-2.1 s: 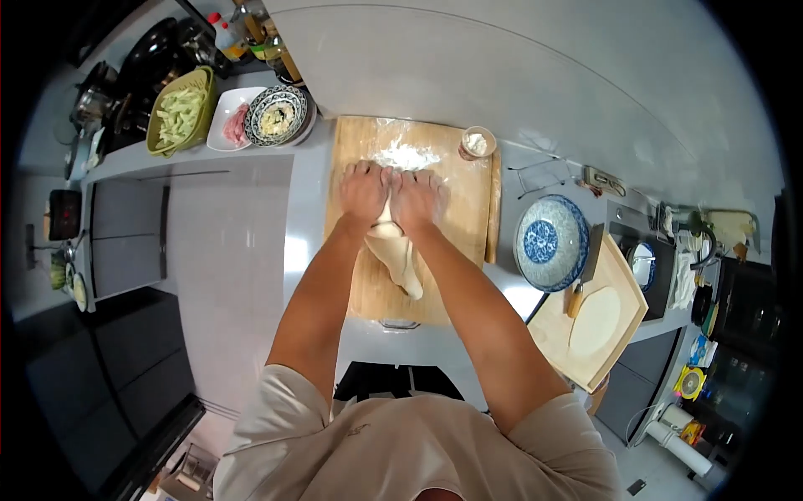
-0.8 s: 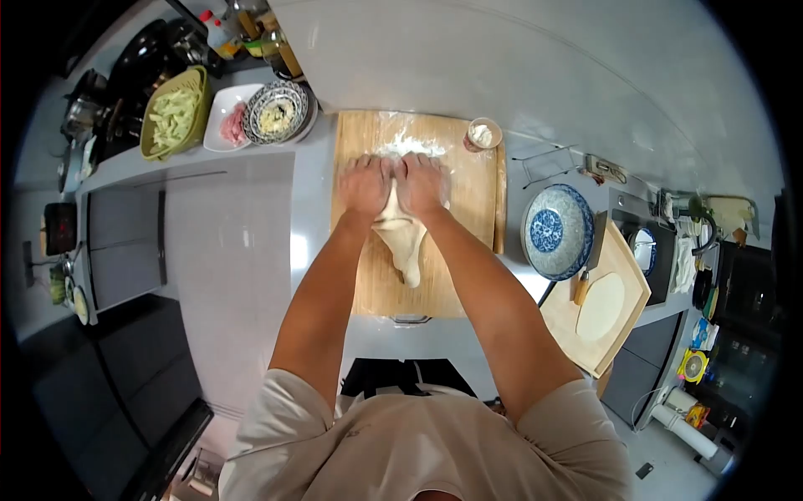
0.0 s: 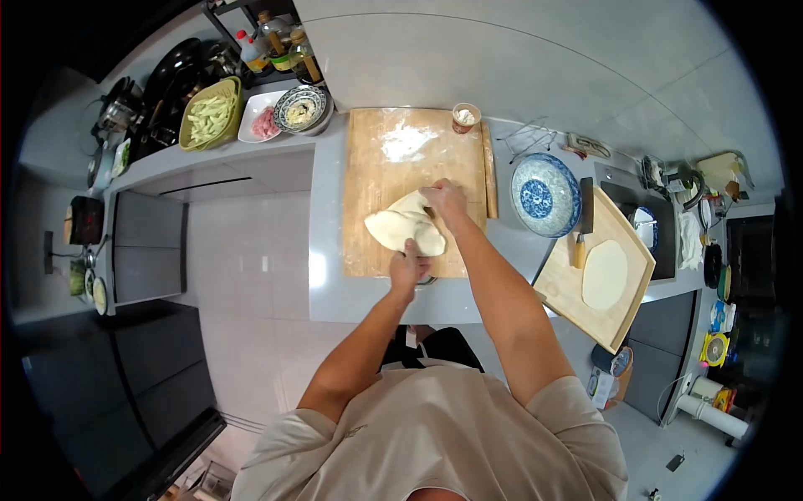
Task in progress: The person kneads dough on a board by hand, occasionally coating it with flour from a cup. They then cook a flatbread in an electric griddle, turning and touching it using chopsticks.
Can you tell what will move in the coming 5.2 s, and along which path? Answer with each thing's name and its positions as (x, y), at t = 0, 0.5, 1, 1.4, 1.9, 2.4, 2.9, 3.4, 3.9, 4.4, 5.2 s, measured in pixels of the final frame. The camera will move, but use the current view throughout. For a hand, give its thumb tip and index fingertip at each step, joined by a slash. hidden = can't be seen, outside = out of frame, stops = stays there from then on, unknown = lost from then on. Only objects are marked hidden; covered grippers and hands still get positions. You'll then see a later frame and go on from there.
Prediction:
lump of white dough: (406, 227) (409, 228) (408, 225) (408, 202) (416, 223) (407, 232) (414, 224) (410, 208) (412, 219) (411, 197) (414, 208)
left hand: (412, 235)/(420, 252) (387, 204)/(387, 199) (403, 190)/(397, 189) (402, 161)/(395, 165) (405, 209)/(404, 206) (400, 223)/(402, 219) (409, 191)/(403, 190) (403, 167)/(405, 181) (409, 201)/(403, 194) (407, 157)/(400, 161) (407, 174)/(401, 176)
right hand: (422, 190)/(434, 189) (406, 247)/(405, 239) (413, 196)/(421, 192) (410, 163)/(416, 166) (421, 148)/(418, 137) (407, 200)/(403, 199) (418, 196)/(425, 191) (420, 170)/(420, 176) (415, 208)/(421, 197) (414, 157)/(419, 162) (419, 180)/(427, 181)

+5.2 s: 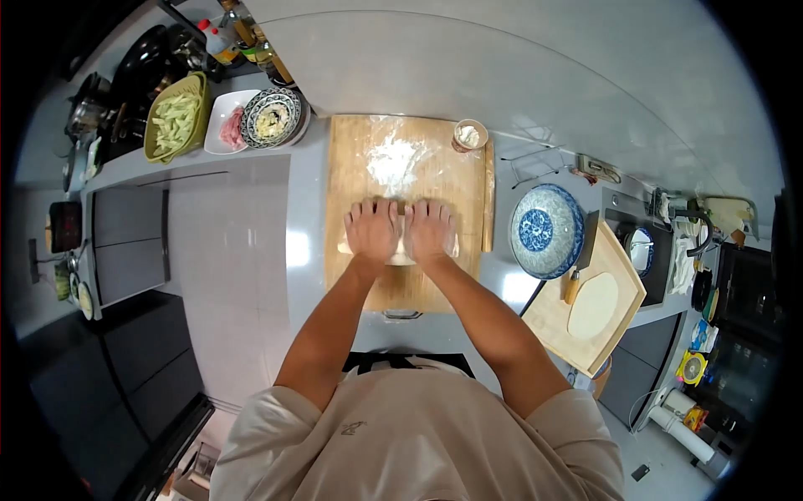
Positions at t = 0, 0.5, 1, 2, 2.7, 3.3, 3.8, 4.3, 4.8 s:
lump of white dough: (400, 245) (402, 236) (401, 250) (402, 253) (402, 209) (406, 262) (405, 295) (400, 262) (403, 276)
left hand: (394, 207)/(387, 206) (393, 199)/(390, 204) (401, 241)/(394, 226) (398, 242)/(391, 232) (395, 154)/(388, 157) (395, 279)/(380, 279) (397, 259)/(396, 248) (390, 199)/(384, 200) (390, 225)/(391, 232)
right hand: (408, 212)/(417, 211) (408, 193)/(411, 202) (406, 242)/(414, 234) (408, 243)/(417, 240) (411, 161)/(419, 161) (410, 223)/(419, 201) (408, 266)/(411, 252) (397, 200)/(407, 198) (409, 232)/(412, 230)

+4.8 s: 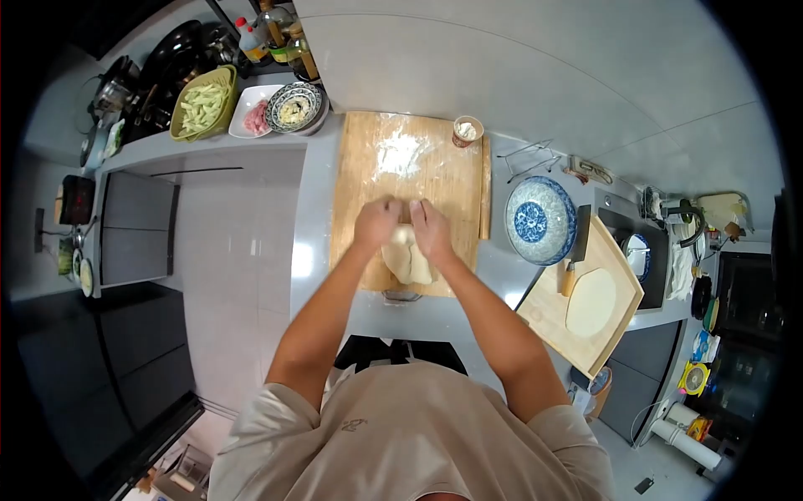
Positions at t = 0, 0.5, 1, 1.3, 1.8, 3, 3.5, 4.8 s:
lump of white dough: (404, 250) (402, 238) (399, 231) (403, 246) (399, 212) (396, 205) (398, 231) (396, 211)
left hand: (394, 202)/(395, 211) (395, 188)/(391, 187) (395, 181)/(389, 191) (400, 216)/(396, 210) (395, 158)/(388, 158) (394, 153)/(388, 157) (392, 199)/(387, 200) (383, 206)/(364, 207)
right hand: (412, 207)/(414, 209) (404, 186)/(412, 189) (407, 174)/(408, 186) (407, 217)/(413, 216) (404, 160)/(413, 163) (401, 158)/(409, 162) (406, 204)/(412, 207) (437, 209)/(445, 215)

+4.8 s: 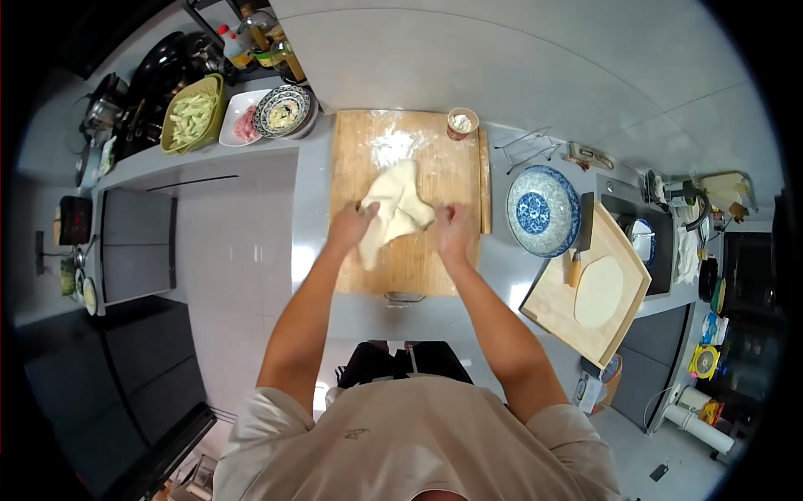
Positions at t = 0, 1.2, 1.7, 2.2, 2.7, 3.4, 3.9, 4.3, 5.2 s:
lump of white dough: (394, 210) (396, 242) (396, 254) (398, 241) (390, 234) (395, 228) (404, 237) stops
left hand: (380, 206)/(362, 208) (388, 231)/(384, 220) (387, 239)/(384, 231) (396, 194)/(390, 195) (381, 181)/(384, 193) (390, 186)/(381, 189) (400, 220)/(391, 220) (398, 204)/(390, 197) (393, 218)/(388, 214)
right hand: (435, 206)/(445, 212) (410, 173)/(401, 157) (397, 233)/(402, 229) (401, 198)/(411, 198) (399, 194)/(399, 200) (404, 194)/(413, 195) (410, 216)/(416, 216) (411, 208)/(420, 207) (402, 222)/(414, 216)

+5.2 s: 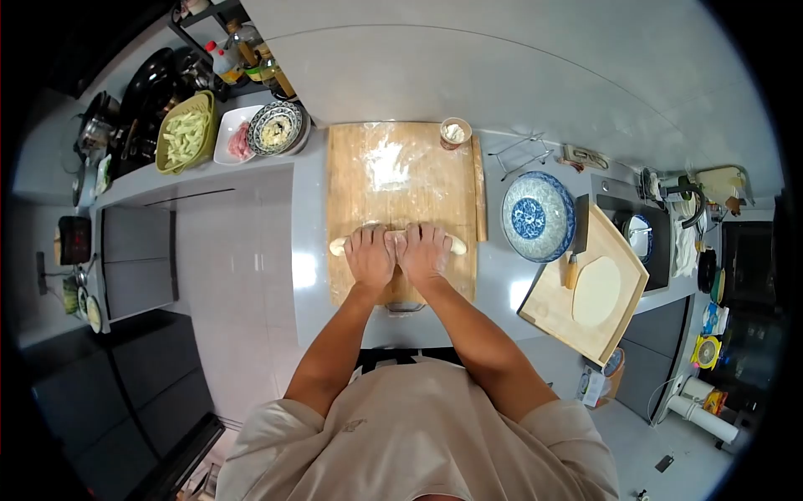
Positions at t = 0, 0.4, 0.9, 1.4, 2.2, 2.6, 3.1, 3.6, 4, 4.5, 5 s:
lump of white dough: (397, 247) (395, 219) (401, 231) (402, 237) (407, 233) (405, 234) (407, 209) (402, 235) (396, 265) (395, 259) (397, 244)
left hand: (389, 233)/(384, 228) (384, 176)/(376, 180) (394, 200)/(387, 211) (396, 218)/(389, 218) (402, 206)/(393, 214) (403, 213)/(395, 214) (400, 178)/(390, 181) (387, 254)/(374, 259) (367, 231)/(363, 223) (387, 213)/(378, 206) (380, 184)/(381, 196)
right hand: (398, 236)/(410, 229) (402, 181)/(413, 183) (409, 195)/(416, 203) (409, 225)/(417, 228) (412, 211)/(417, 211) (410, 218)/(420, 220) (410, 170)/(416, 171) (438, 223)/(445, 197) (392, 259)/(400, 242) (395, 210)/(403, 205) (392, 185)/(399, 191)

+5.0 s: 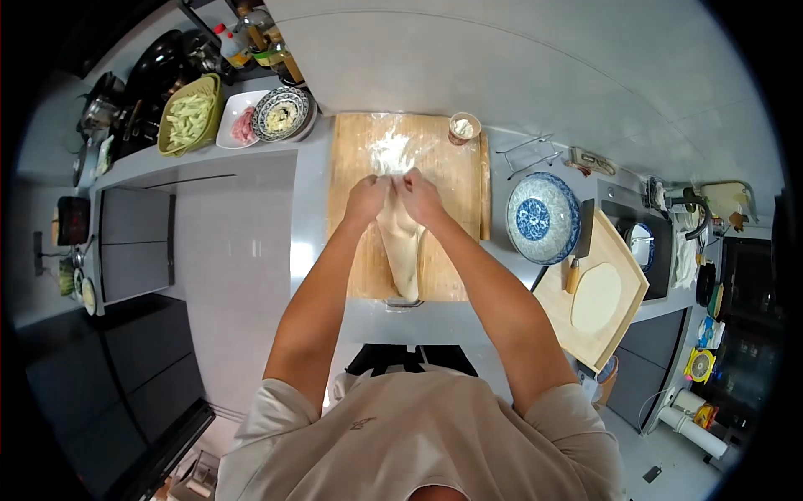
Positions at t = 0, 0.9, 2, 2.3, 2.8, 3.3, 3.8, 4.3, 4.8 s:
lump of white dough: (399, 238) (394, 226) (398, 227) (397, 230) (397, 249) (394, 216) (402, 261) (408, 228) (399, 264)
left hand: (385, 175)/(385, 188) (383, 163)/(378, 167) (396, 168)/(389, 171) (392, 175)/(388, 183) (393, 207)/(387, 205) (391, 160)/(384, 166) (404, 235)/(401, 225) (415, 169)/(406, 172) (400, 237)/(397, 233)
right hand: (398, 177)/(404, 183) (395, 162)/(403, 166) (403, 171)/(410, 173) (406, 178)/(408, 184) (398, 209)/(406, 208) (397, 160)/(404, 163) (414, 242)/(418, 237) (421, 179)/(428, 180) (406, 240)/(411, 237)

